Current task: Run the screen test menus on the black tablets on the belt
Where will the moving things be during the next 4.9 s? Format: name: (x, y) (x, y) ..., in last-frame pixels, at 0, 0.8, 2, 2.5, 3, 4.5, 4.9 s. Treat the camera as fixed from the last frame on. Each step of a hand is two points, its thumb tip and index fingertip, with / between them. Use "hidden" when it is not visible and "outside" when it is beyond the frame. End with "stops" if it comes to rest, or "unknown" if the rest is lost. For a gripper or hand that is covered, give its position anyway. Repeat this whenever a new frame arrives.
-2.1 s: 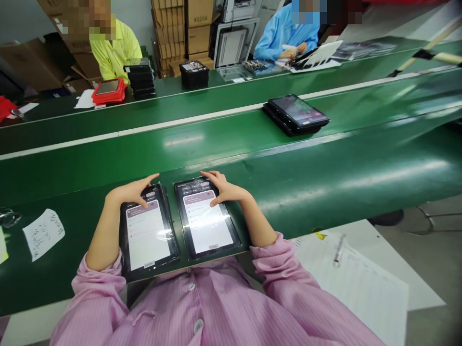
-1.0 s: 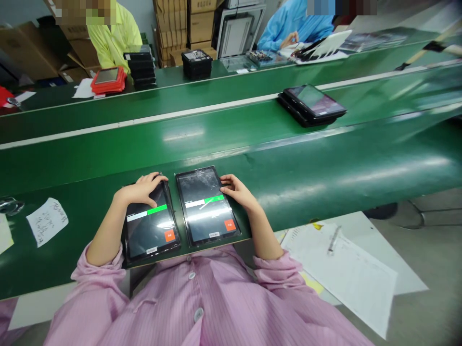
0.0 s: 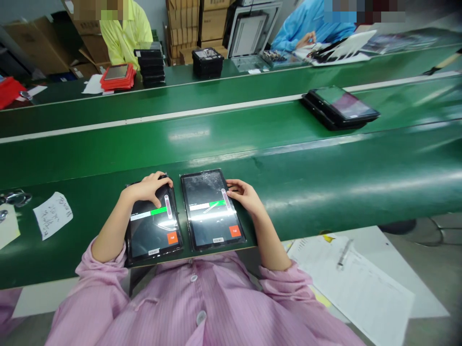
left hand: (159, 206)/(170, 189) (158, 206)/(166, 178) unknown
right hand: (225, 193)/(225, 182) (225, 192)/(225, 183) (221, 195)/(224, 182) (221, 194)/(224, 181) (224, 192)/(225, 181) (233, 185)/(239, 184) (229, 230)/(222, 229)

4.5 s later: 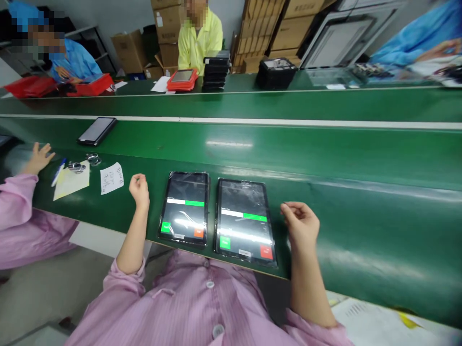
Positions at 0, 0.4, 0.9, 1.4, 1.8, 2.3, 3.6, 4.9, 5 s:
black tablet: (243, 220) (243, 220) (243, 220) (243, 220) (243, 220) (243, 220) (243, 220) (251, 229) (236, 224)
left hand: (141, 173)/(144, 179) (157, 215)/(155, 217) (164, 217)/(161, 206) (205, 183)/(209, 183) (207, 180)/(210, 184) (204, 175)/(205, 174) (161, 151)/(165, 155) (171, 153)/(174, 158) (171, 154)/(174, 158)
right hand: (279, 205)/(285, 206) (264, 248)/(254, 245) (230, 255)/(227, 246) (246, 220)/(241, 211) (269, 194)/(267, 191) (266, 196)/(267, 196) (267, 195)/(267, 196) (269, 214)/(259, 214) unknown

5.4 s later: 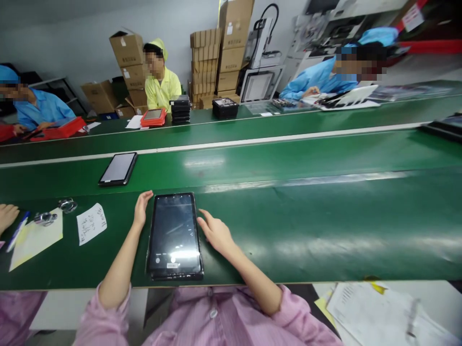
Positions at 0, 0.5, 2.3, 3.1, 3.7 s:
black tablet: (180, 250) (184, 270) (223, 168) stops
black tablet: (175, 234) (181, 230) (224, 152) stops
black tablet: (118, 168) (118, 168) (174, 178) (204, 212) (205, 215)
left hand: (142, 194)/(151, 194) (147, 250)/(151, 237) (195, 191)/(193, 188) unknown
right hand: (197, 217)/(197, 210) (219, 256)/(212, 264) (219, 190)/(217, 190) (217, 193)/(220, 207) (191, 227)/(189, 221)

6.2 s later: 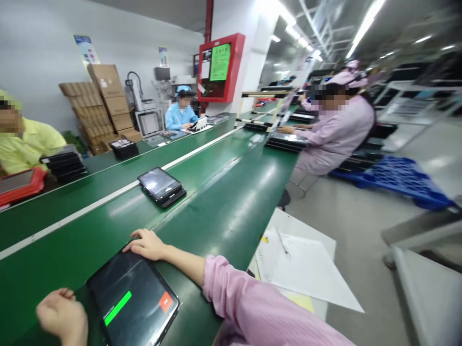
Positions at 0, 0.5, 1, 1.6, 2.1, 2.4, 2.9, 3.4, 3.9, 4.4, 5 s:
left hand: (65, 286)/(61, 292) (51, 290)/(56, 291) (67, 278)/(78, 274) (69, 276)/(86, 269) (64, 278)/(87, 269) unknown
right hand: (129, 249)/(124, 252) (137, 232)/(128, 243) (132, 242)/(127, 247) (130, 230)/(136, 244) (133, 235)/(129, 237) (129, 240)/(126, 251) (138, 253)/(133, 248) (143, 256)/(145, 254) (143, 256)/(143, 252) (138, 263)/(139, 245) (142, 257)/(137, 246)

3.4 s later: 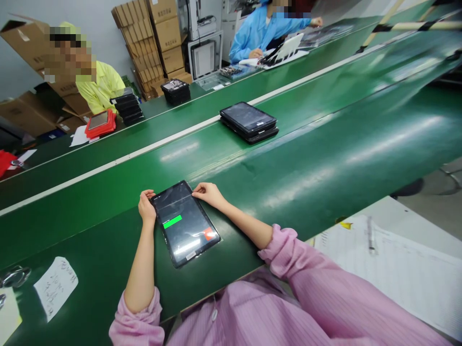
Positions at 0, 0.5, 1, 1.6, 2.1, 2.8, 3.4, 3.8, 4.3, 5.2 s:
left hand: (140, 193)/(152, 192) (140, 193)/(152, 192) (140, 193)/(152, 192) (140, 193)/(152, 192) (140, 193)/(153, 193) (142, 193)/(153, 193) (142, 193)/(154, 194) (141, 194)/(147, 195) (142, 192)/(151, 194) (148, 199)/(153, 194)
right hand: (192, 195)/(193, 194) (192, 195)/(192, 193) (188, 200)/(189, 187) (191, 196)/(187, 187) (192, 196)/(190, 190) (192, 195)/(192, 191) stops

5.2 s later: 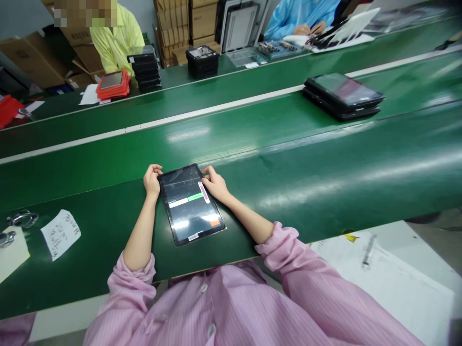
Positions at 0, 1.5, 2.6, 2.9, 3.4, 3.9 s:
right hand: (204, 180)/(203, 175) (204, 180)/(202, 175) (183, 222)/(178, 218) (185, 230)/(181, 230) (203, 175)/(199, 173) (200, 176)/(200, 172)

